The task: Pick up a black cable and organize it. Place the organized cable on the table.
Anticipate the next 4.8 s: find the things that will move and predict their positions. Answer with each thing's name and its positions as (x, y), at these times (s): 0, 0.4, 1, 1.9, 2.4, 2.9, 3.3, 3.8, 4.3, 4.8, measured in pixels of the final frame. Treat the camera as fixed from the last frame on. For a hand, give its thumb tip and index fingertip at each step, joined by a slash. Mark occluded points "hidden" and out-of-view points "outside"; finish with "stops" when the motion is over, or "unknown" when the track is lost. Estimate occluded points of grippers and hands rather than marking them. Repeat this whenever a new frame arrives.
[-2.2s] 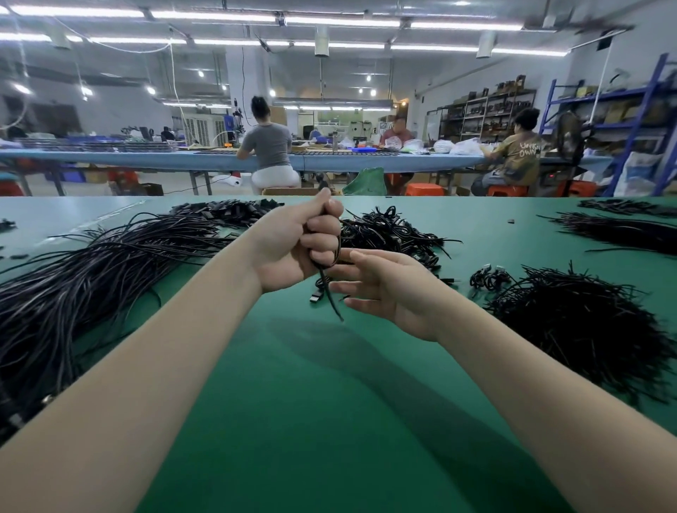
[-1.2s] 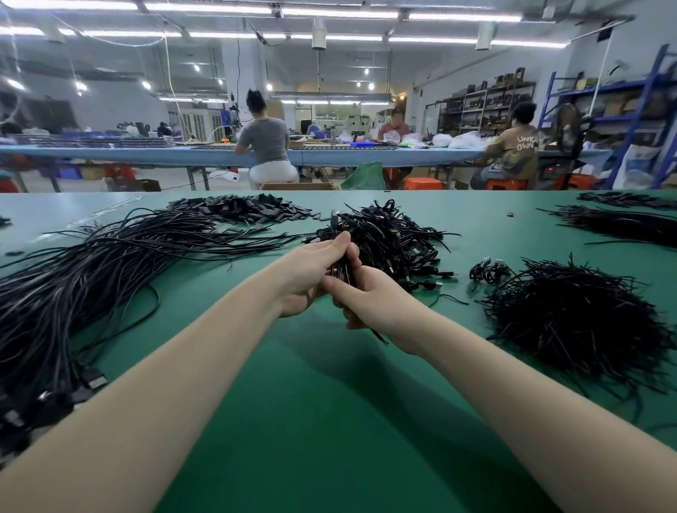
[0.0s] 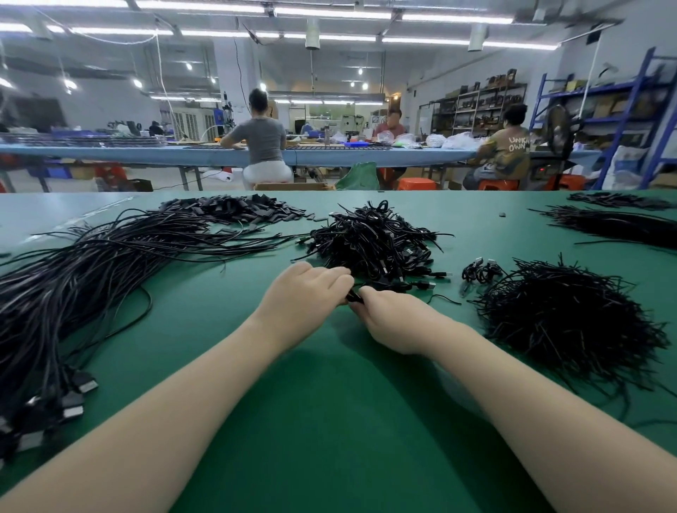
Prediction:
black USB cable: (352, 295) (315, 246) (248, 242) (303, 247) (338, 255) (334, 252) (342, 255) (298, 245) (327, 276) (379, 290)
black twist tie: (442, 297) (442, 297) (434, 289) (423, 277) (345, 278) (350, 283) (352, 280) (343, 289) (336, 290) (362, 281)
left hand: (342, 294)/(340, 286) (301, 260)/(295, 272) (249, 253)/(254, 280) (306, 255)/(305, 286) (341, 267)/(334, 284) (337, 261)/(348, 278) (349, 268)/(344, 277) (305, 253)/(313, 272) (329, 278)/(312, 291) (369, 293)/(349, 298)
right hand: (349, 302)/(366, 310) (328, 231)/(325, 203) (353, 283)/(319, 264) (426, 274)/(434, 279) (351, 272)/(348, 273) (360, 272)/(353, 272) (350, 282)/(350, 290) (358, 277)/(350, 274) (365, 284)/(350, 279) (371, 281)/(375, 267)

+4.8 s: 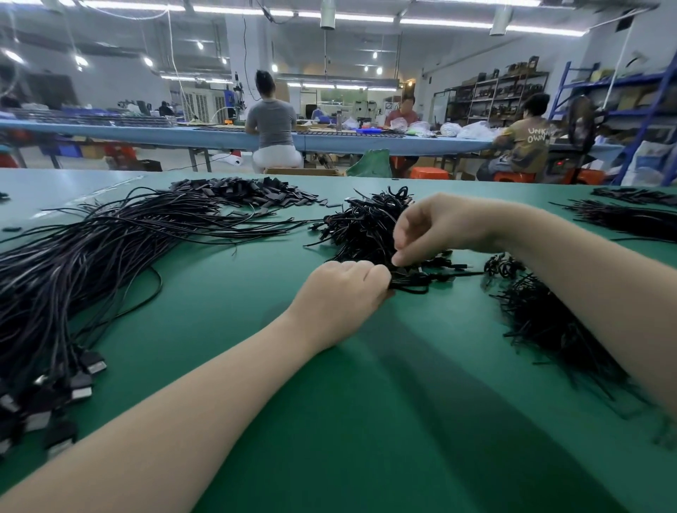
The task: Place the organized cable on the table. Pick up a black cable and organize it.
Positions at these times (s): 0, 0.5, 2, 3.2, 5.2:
black USB cable: (400, 280) (353, 250) (351, 243) (344, 256) (334, 257)
black twist tie: (391, 269) (361, 264) (355, 252) (352, 254) hidden
left hand: (390, 283)/(367, 287) (357, 254)/(356, 259) (344, 258)/(355, 248) (344, 249)/(350, 249) (332, 276)/(348, 277)
right hand: (393, 270)/(399, 255) (360, 264)/(378, 262) (360, 256)/(362, 263) (366, 256)/(368, 261) (136, 309)/(159, 305)

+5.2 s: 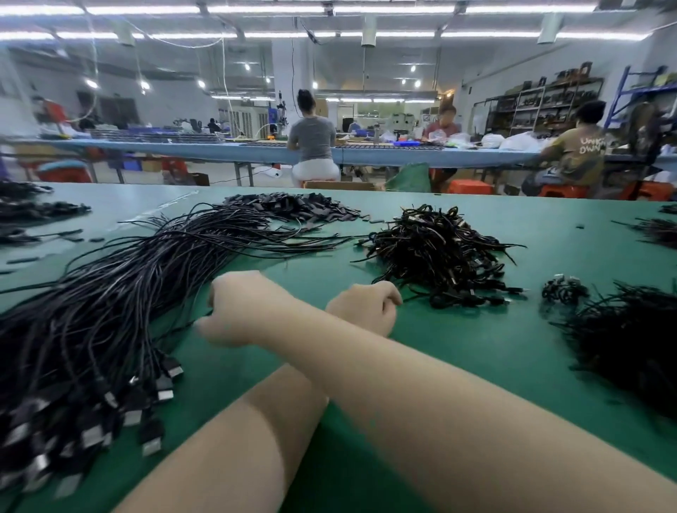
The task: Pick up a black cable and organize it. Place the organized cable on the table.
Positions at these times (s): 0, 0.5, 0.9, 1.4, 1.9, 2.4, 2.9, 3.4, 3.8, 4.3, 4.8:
black USB cable: hidden hidden (208, 260) (483, 221) (435, 273) (394, 277) (366, 288) (336, 287) (339, 236) (364, 270) (359, 288)

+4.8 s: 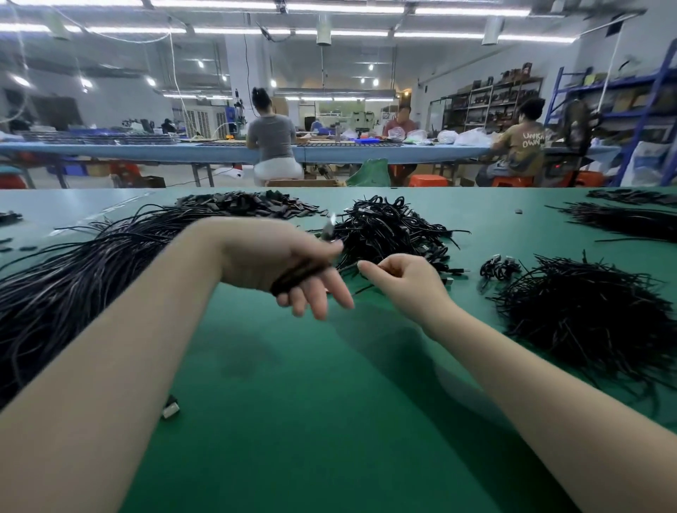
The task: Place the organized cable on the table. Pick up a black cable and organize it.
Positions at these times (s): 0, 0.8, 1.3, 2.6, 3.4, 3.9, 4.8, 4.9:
black USB cable: (300, 274) (335, 280) (340, 278) (384, 277) (331, 245) (353, 256) (361, 278) (369, 277)
black twist tie: hidden hidden hidden hidden (504, 332) (370, 268) (365, 272) (372, 272)
left hand: (348, 247)/(346, 300) (351, 230)/(352, 252) (342, 232)/(352, 255) (358, 286)/(357, 285) (326, 253)/(321, 270) (354, 266)/(340, 289) (350, 288)/(347, 287) (356, 293)/(349, 292)
right hand: (358, 259)/(377, 283) (346, 267)/(343, 276) (356, 252)/(346, 270) (379, 283)/(396, 293) (497, 329)/(500, 327) (374, 252)/(375, 254) (362, 266)/(365, 270) (371, 262)/(379, 268)

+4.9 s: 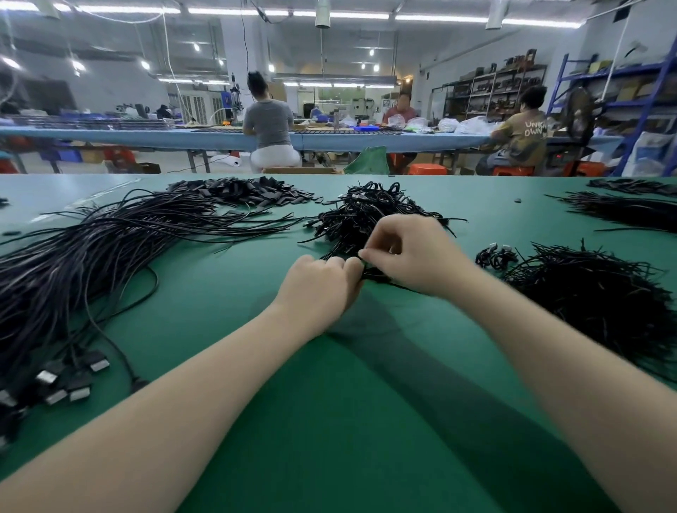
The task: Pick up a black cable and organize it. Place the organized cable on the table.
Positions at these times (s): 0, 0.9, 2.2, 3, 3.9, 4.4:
black USB cable: (360, 267) (352, 245) (344, 261) (352, 251) (360, 263) (359, 267)
left hand: (347, 283)/(339, 282) (349, 250)/(353, 262) (344, 248)/(331, 271) (358, 255)/(362, 259) (346, 273)/(369, 247) (362, 252)/(360, 262)
right hand: (361, 251)/(369, 257) (359, 259)/(364, 266) (362, 268)/(367, 270) (372, 255)/(375, 257) (378, 252)/(372, 249) (377, 251)/(377, 255)

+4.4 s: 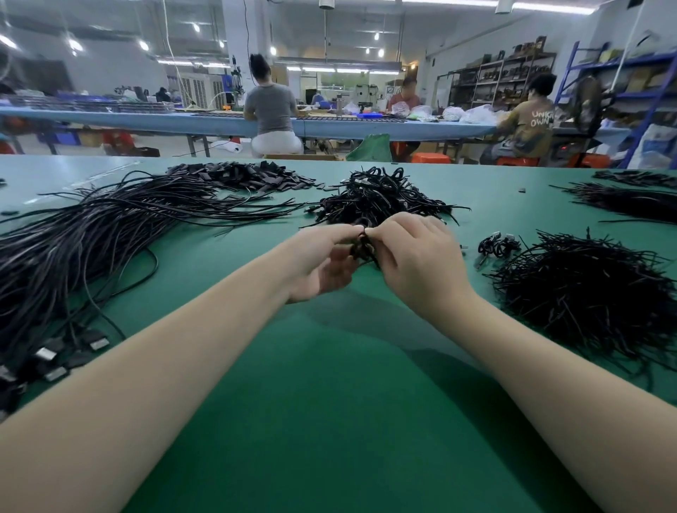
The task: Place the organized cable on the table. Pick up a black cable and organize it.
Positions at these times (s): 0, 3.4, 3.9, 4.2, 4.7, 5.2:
black USB cable: hidden (381, 229) (331, 231) (304, 231) (278, 184) (305, 178)
left hand: (365, 234)/(363, 244) (319, 217)/(313, 252) (324, 176)/(362, 207) (276, 89)/(273, 87) (252, 80)/(306, 97) (312, 136)/(348, 170)
right hand: (381, 232)/(380, 236) (390, 106)/(377, 131) (333, 233)/(322, 255) (319, 240)/(335, 277) (301, 250)/(277, 265) (337, 185)/(318, 204)

